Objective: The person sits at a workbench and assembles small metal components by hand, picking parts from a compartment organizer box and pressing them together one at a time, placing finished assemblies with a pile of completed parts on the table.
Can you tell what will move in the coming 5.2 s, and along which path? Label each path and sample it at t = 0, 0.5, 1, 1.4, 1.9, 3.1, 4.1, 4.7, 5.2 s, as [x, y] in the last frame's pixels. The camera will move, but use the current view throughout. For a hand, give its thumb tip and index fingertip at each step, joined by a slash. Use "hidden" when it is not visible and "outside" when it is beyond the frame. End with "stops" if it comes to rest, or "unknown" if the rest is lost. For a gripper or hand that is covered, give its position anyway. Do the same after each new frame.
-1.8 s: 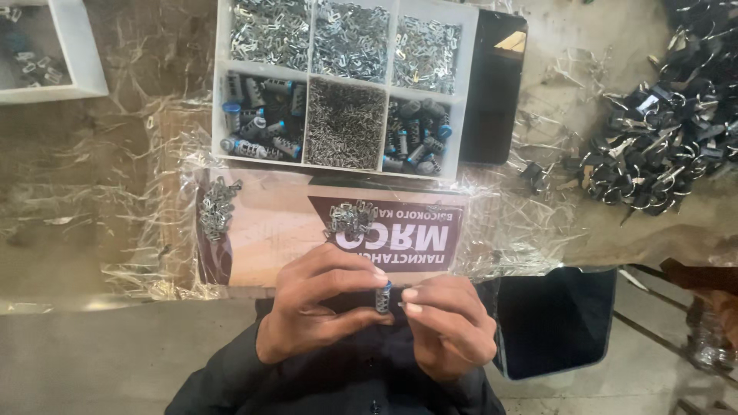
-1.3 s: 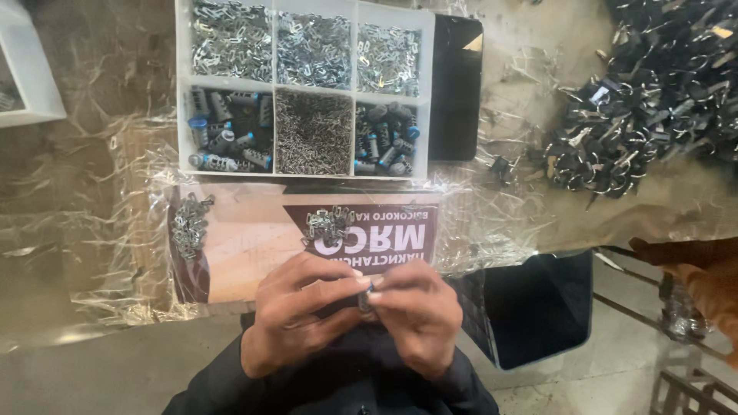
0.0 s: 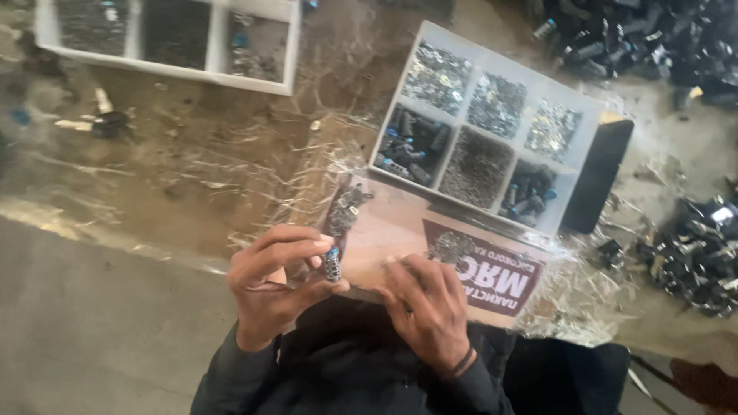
grey lock cylinder with blue cap: [332, 264] [363, 267] [326, 253] [369, 277] [461, 316] [450, 303] [464, 310] [485, 333] [481, 335]
left hand: [343, 286]/[324, 245] [369, 286]/[355, 246] [335, 271]/[317, 233] [377, 297]/[366, 256] [454, 334]/[465, 296] [448, 323]/[454, 289] [461, 328]/[469, 293] [481, 353]/[490, 315] [480, 351]/[493, 320]
right hand: [383, 286]/[392, 259] [384, 256]/[389, 237] [380, 253]/[385, 238] [389, 301]/[392, 278] [476, 314]/[493, 312] [458, 289]/[479, 269] [491, 335]/[497, 331] [486, 337]/[507, 335] [481, 342]/[489, 329]

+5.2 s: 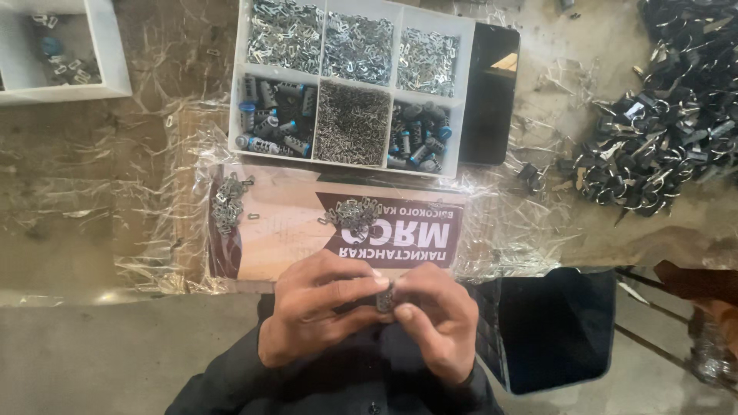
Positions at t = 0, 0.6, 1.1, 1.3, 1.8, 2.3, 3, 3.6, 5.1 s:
grey lock cylinder with blue cap: [385, 299] [325, 282] [371, 294] [373, 295] [371, 293] [318, 295] [329, 282] [359, 282] [409, 268]
left hand: [386, 315]/[382, 281] [332, 297]/[314, 266] [373, 312]/[366, 274] [371, 310]/[365, 274] [372, 308]/[366, 276] [319, 313]/[297, 282] [335, 297]/[318, 264] [358, 293]/[349, 262] [392, 283]/[408, 256]
right hand: [394, 304]/[395, 290] [358, 288]/[360, 263] [403, 302]/[404, 296] [410, 295]/[417, 292] [382, 301]/[387, 296] [334, 291]/[336, 269] [359, 295]/[363, 291] [391, 304]/[392, 293] [408, 274]/[418, 260]

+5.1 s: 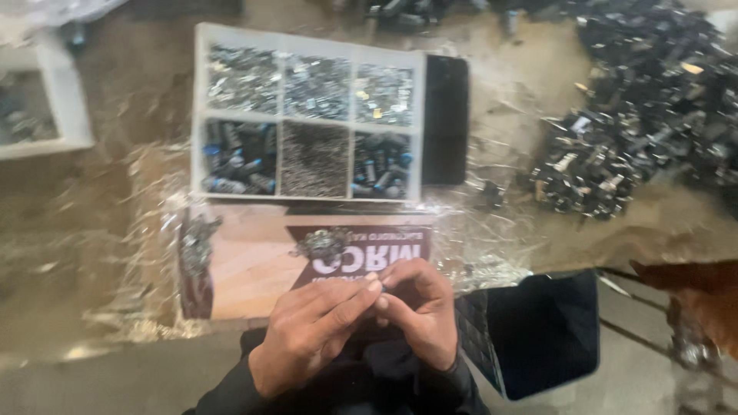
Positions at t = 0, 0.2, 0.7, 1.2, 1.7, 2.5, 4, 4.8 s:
grey lock cylinder with blue cap: [378, 295] [369, 285] [362, 281] [357, 285] [329, 292] [314, 291] [326, 337] hidden
black-headed keys on a ring: [489, 194] [489, 194] [490, 227] [406, 278] [367, 287] [387, 281] [356, 309] hidden
left hand: [362, 313]/[373, 286] [361, 295]/[371, 276] [356, 290]/[361, 269] [355, 294]/[358, 276] [326, 296]/[333, 284] [312, 292]/[314, 280] [249, 288]/[236, 275] [281, 275]/[274, 267]
right hand: [380, 300]/[389, 286] [430, 258]/[430, 255] [503, 236]/[510, 226] [410, 278]/[412, 262] [365, 291]/[370, 278] [383, 287]/[385, 272] [357, 318]/[348, 308] [567, 129]/[621, 105]

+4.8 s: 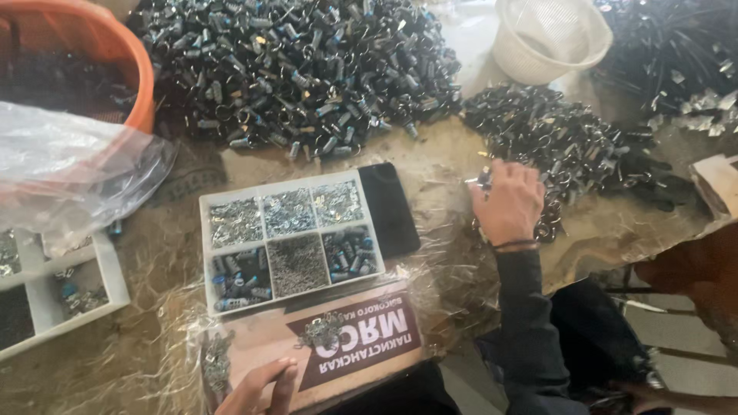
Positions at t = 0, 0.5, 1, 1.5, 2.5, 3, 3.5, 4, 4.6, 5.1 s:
black-headed keys on a ring: hidden hidden hidden [503, 252] [436, 280] stops
grey lock cylinder with blue cap: hidden hidden hidden hidden [376, 345] [357, 336] [329, 326] [270, 274] stops
left hand: [289, 366]/[282, 359] [289, 362]/[283, 356] [292, 361]/[282, 356] [266, 357]/[262, 347] [374, 353]/[360, 338] [364, 352]/[351, 348] [316, 346]/[314, 317] [274, 284]/[258, 257] stops
right hand: [471, 187]/[496, 163] [480, 186]/[481, 178] [470, 188]/[472, 177] [502, 263]/[498, 246] [407, 352]/[398, 330] [373, 335]/[368, 323] [340, 343]/[334, 315] [282, 251]/[281, 242] [292, 271]/[290, 265] [300, 267]/[298, 257]

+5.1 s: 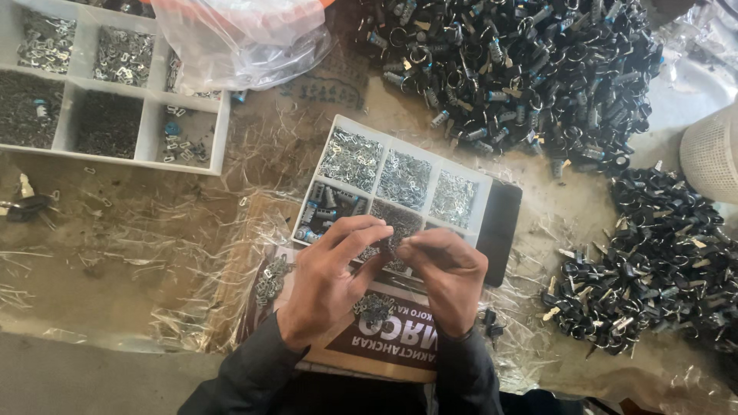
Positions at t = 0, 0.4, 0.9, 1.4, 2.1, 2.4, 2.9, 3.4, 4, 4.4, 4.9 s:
right hand: [405, 252]/[410, 242] [402, 256]/[405, 243] [399, 256]/[406, 248] [405, 254]/[415, 250] [486, 241]/[528, 230] [490, 237]/[521, 231] [502, 234]/[538, 230] [396, 229]/[395, 220] [404, 245]/[403, 241] stops

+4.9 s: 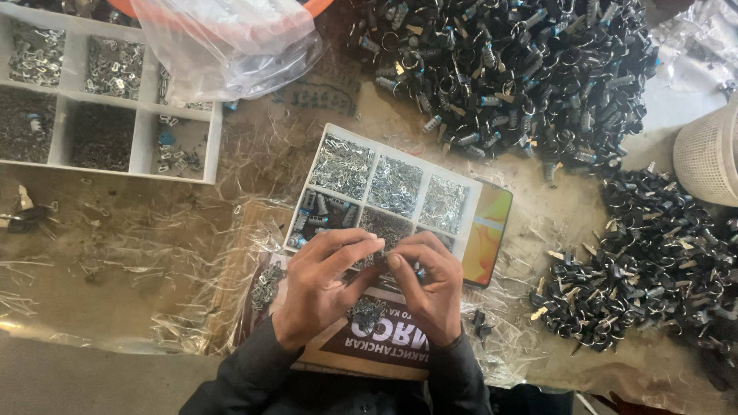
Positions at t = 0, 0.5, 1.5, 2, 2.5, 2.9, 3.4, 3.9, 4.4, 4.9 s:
grey lock cylinder with blue cap: [379, 255] [379, 256] [383, 259] [394, 272] [394, 276] [387, 273] [382, 268] [385, 269] [377, 274] [380, 274]
left hand: [377, 270]/[378, 242] [379, 270]/[378, 243] [374, 266]/[382, 244] [390, 279]/[395, 262] [397, 275]/[395, 261] [390, 276]/[387, 259] [379, 274]/[378, 250] [381, 279]/[380, 256] [373, 280]/[376, 258] [375, 280]/[384, 262]
right hand: [393, 255]/[392, 254] [393, 256]/[390, 254] [391, 265]/[391, 258] [408, 292]/[410, 279] [402, 286]/[408, 278] [407, 282]/[408, 279] [389, 270]/[391, 252] [405, 269]/[407, 262] [388, 279]/[387, 268] [389, 282]/[388, 273]

